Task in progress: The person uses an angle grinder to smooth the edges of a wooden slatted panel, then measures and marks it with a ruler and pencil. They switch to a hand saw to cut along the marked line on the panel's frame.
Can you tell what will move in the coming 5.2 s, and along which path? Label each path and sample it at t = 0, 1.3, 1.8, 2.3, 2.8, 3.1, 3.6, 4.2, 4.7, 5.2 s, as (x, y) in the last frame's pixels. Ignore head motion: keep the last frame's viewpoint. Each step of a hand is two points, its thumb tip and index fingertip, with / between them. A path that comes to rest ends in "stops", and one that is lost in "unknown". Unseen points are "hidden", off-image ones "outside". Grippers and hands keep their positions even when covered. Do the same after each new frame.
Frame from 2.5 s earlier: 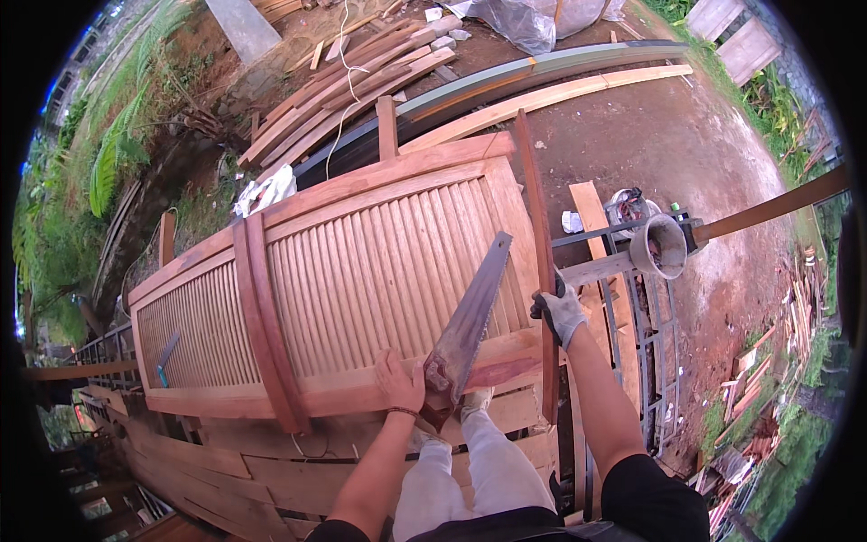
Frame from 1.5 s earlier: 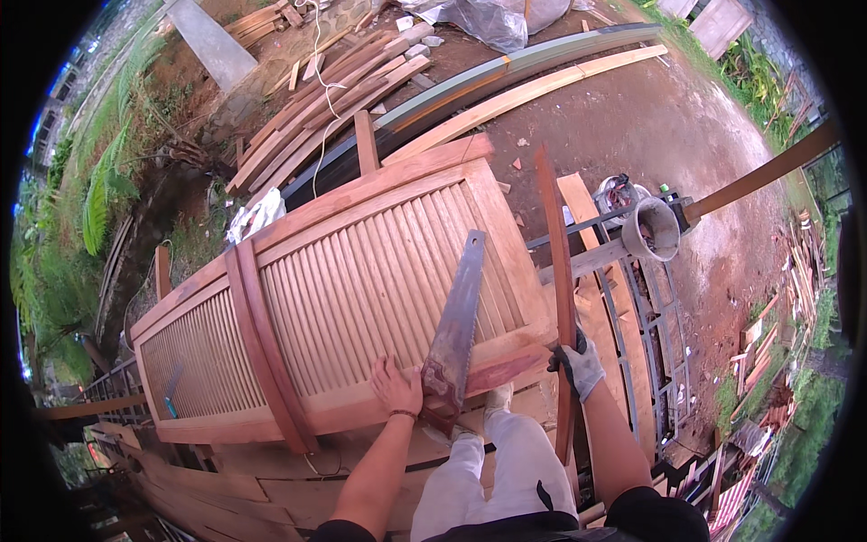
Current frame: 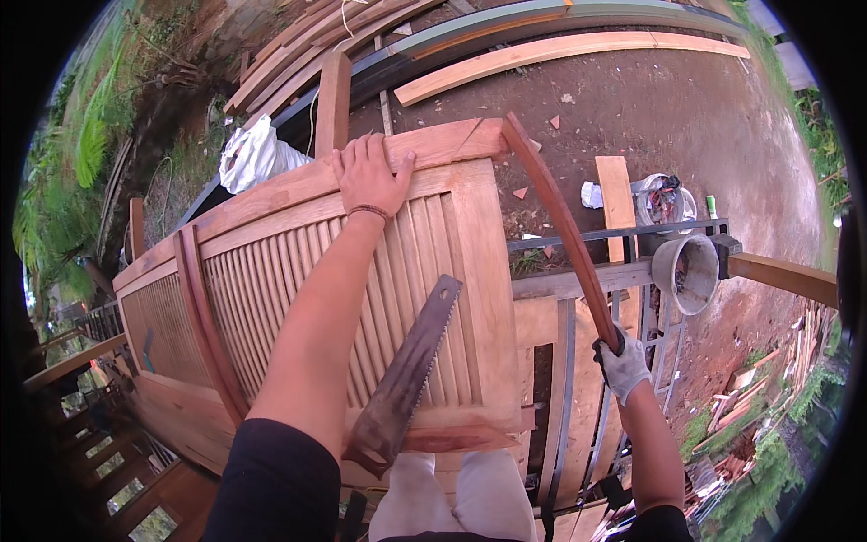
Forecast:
long reddish-brown wooden strip: (583, 268) (558, 408) (567, 377) (452, 465) (429, 512) (428, 537) (414, 541) (387, 528) (360, 502) (393, 468)
small angled wood offcut: hidden (448, 285) (430, 358) (359, 505) outside outside outside outside outside (347, 511)
left hand: (408, 155)/(379, 137) (445, 307)/(439, 299) (417, 374)/(423, 345) (355, 517)/(359, 496) outside outside outside outside outside (340, 512)/(348, 505)
right hand: (603, 346)/(601, 339) (555, 465)/(559, 454) (557, 480)/(559, 466) outside outside outside outside outside outside outside

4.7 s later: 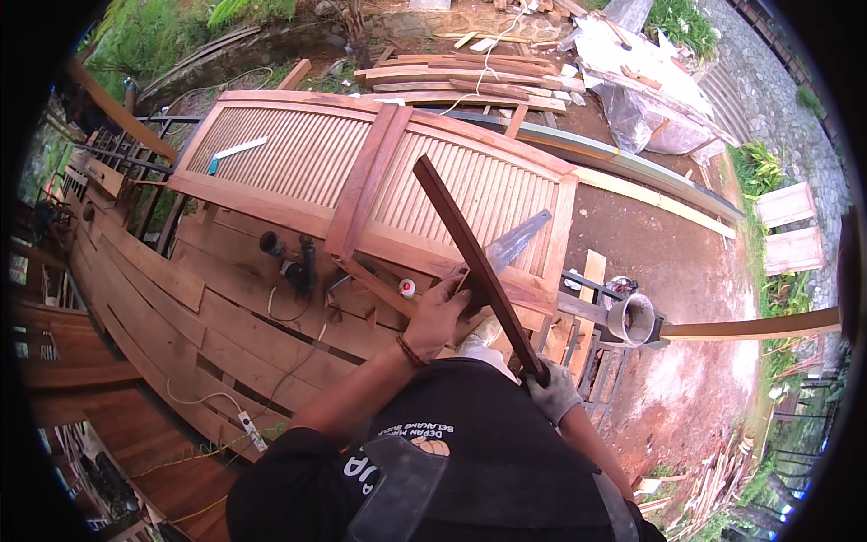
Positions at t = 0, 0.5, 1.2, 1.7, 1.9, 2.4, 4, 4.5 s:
long reddish-brown wooden strip: (488, 278) (508, 271) (551, 366) (535, 266) (495, 213) (460, 189) (468, 179) (468, 179)
hand saw with reddish-brown handle: (497, 255) (497, 255) (497, 255) (497, 255) (497, 255) (497, 255) (434, 96) (238, 112)
small angled wood offcut: (473, 295) (426, 321) hidden hidden hidden hidden hidden hidden
left hand: (467, 292)/(477, 277) (423, 317)/(426, 318) (393, 289)/(370, 283) (364, 370)/(359, 373) (369, 378)/(369, 381) (423, 465)/(428, 470) (261, 411)/(266, 412) (198, 366)/(200, 370)
right hand: (532, 378)/(529, 356) (526, 372)/(531, 350) (534, 440)/(551, 420) (535, 296)/(543, 269) (494, 233)/(506, 211) (437, 209)/(460, 194) (415, 154)/(431, 144) (236, 129)/(241, 129)

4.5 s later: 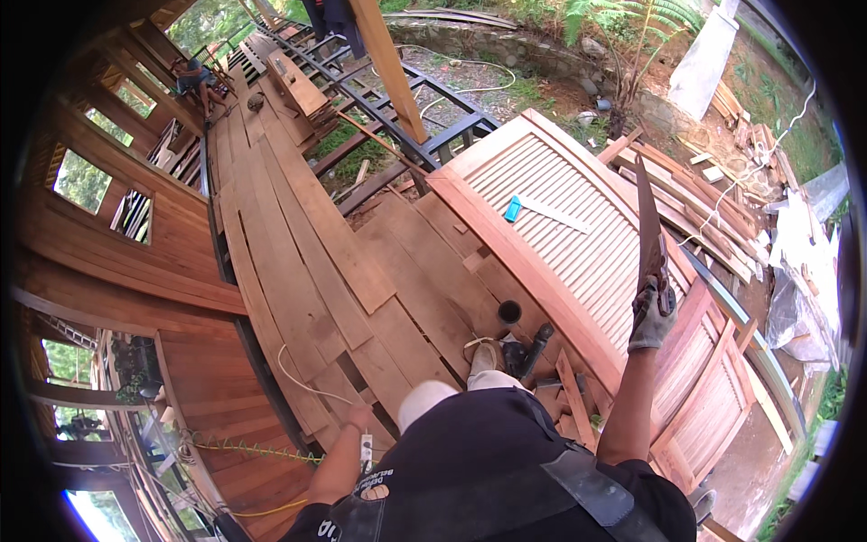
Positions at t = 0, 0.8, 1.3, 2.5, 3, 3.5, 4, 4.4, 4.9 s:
hand saw with reddish-brown handle: (652, 244) (544, 155) (543, 145) (549, 151) (546, 136) (544, 116) (543, 110) (543, 125) (543, 119)
left hand: (378, 407)/(375, 407) (432, 211)/(429, 210) (507, 167)/(491, 149) unknown
right hand: (657, 283)/(657, 284) (540, 206)/(544, 204) (541, 175)/(546, 175) (546, 174)/(552, 177) (545, 160)/(548, 161) (544, 143)/(547, 142) (545, 137)/(547, 138) (544, 150)/(546, 150) (545, 144)/(547, 145)

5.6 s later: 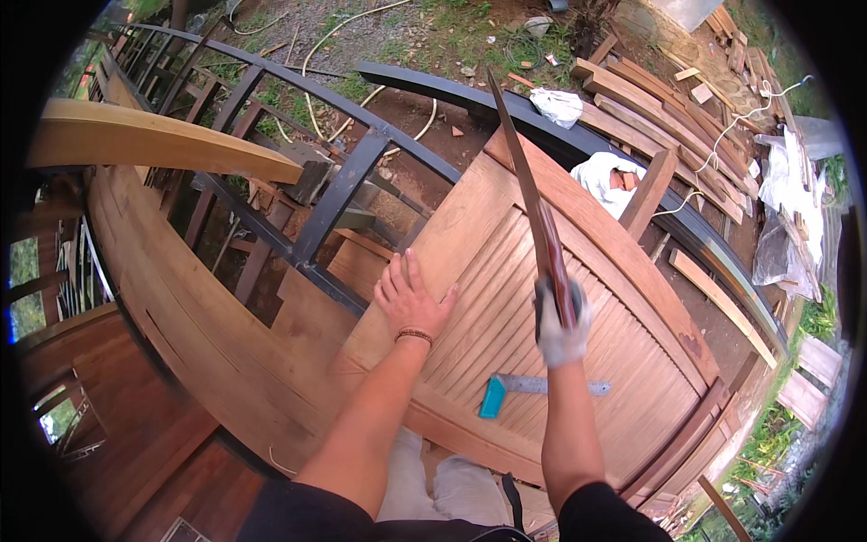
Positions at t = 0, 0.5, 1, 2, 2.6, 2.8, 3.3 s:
hand saw with reddish-brown handle: (538, 206) (540, 232) (540, 250) (548, 289) (536, 207) (532, 165) (534, 160)
right hand: (542, 281)/(545, 275) (542, 298)/(546, 292) (546, 325)/(548, 313) (546, 353)/(546, 342) (538, 282)/(541, 273) (537, 238)/(543, 231) (543, 234)/(546, 233)

